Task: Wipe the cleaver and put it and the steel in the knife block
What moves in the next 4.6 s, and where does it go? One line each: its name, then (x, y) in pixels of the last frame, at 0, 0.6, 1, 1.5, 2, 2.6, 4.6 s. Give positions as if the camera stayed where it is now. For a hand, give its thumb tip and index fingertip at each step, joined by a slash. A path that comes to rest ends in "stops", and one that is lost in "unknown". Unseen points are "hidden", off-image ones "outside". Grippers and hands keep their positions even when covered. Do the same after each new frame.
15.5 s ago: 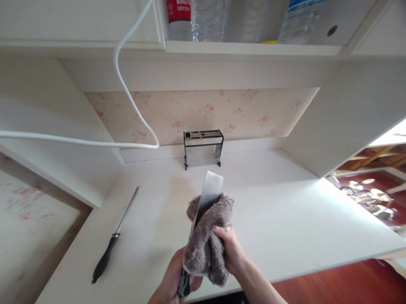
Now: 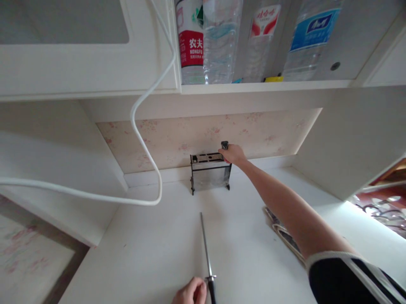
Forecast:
honing steel with black handle: (209, 270) (214, 248) (218, 229) (189, 136) (199, 132) (210, 151) hidden
right hand: (220, 151)/(224, 156) (243, 201)/(241, 199) (245, 240)/(240, 240) stops

